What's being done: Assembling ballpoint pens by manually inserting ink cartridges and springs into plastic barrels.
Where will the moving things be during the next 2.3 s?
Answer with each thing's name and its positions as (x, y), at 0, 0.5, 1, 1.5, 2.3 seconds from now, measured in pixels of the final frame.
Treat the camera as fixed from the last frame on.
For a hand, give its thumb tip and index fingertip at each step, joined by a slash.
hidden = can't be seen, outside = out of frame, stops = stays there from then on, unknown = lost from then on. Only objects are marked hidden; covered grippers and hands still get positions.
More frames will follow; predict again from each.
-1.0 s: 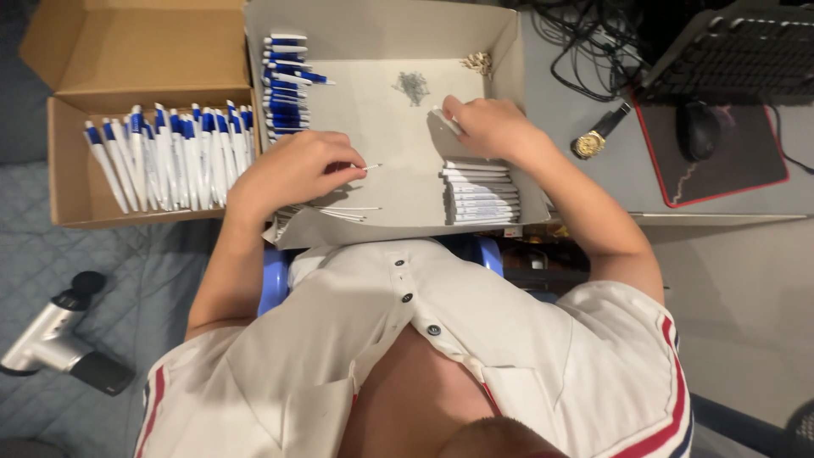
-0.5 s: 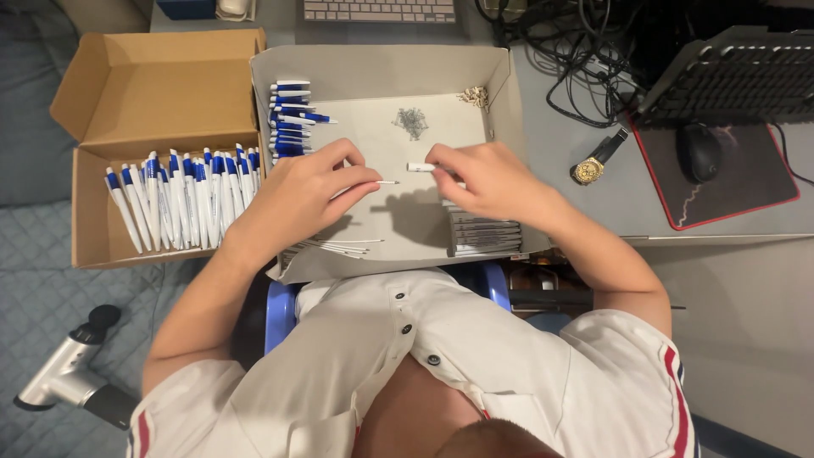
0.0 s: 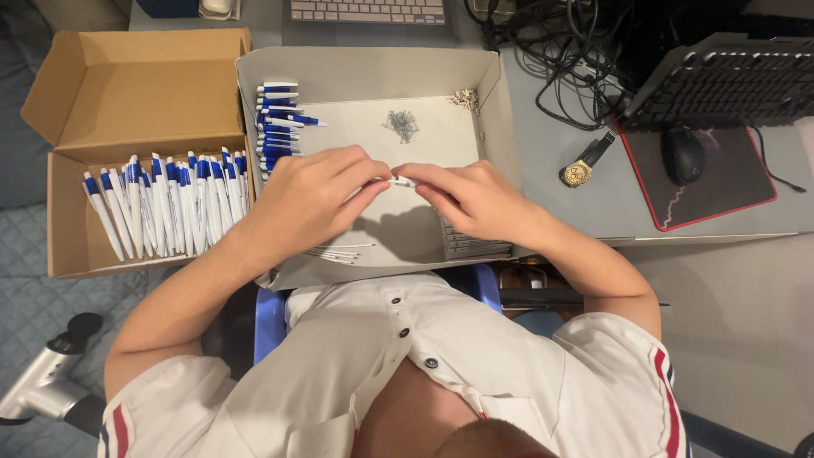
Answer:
thin white ink cartridge: (375, 181) (372, 178) (368, 175) (360, 166) (393, 191)
small metal spring: (394, 177) (391, 178) (386, 174) (376, 166) hidden
left hand: (381, 179)/(386, 177) (369, 177)/(372, 179) (365, 175)/(365, 179) (354, 167)/(357, 167) (388, 192)/(390, 186)
right hand: (425, 184)/(398, 174) (424, 188)/(401, 180) (427, 186)/(404, 177) (430, 179)/(406, 170) (412, 195)/(403, 189)

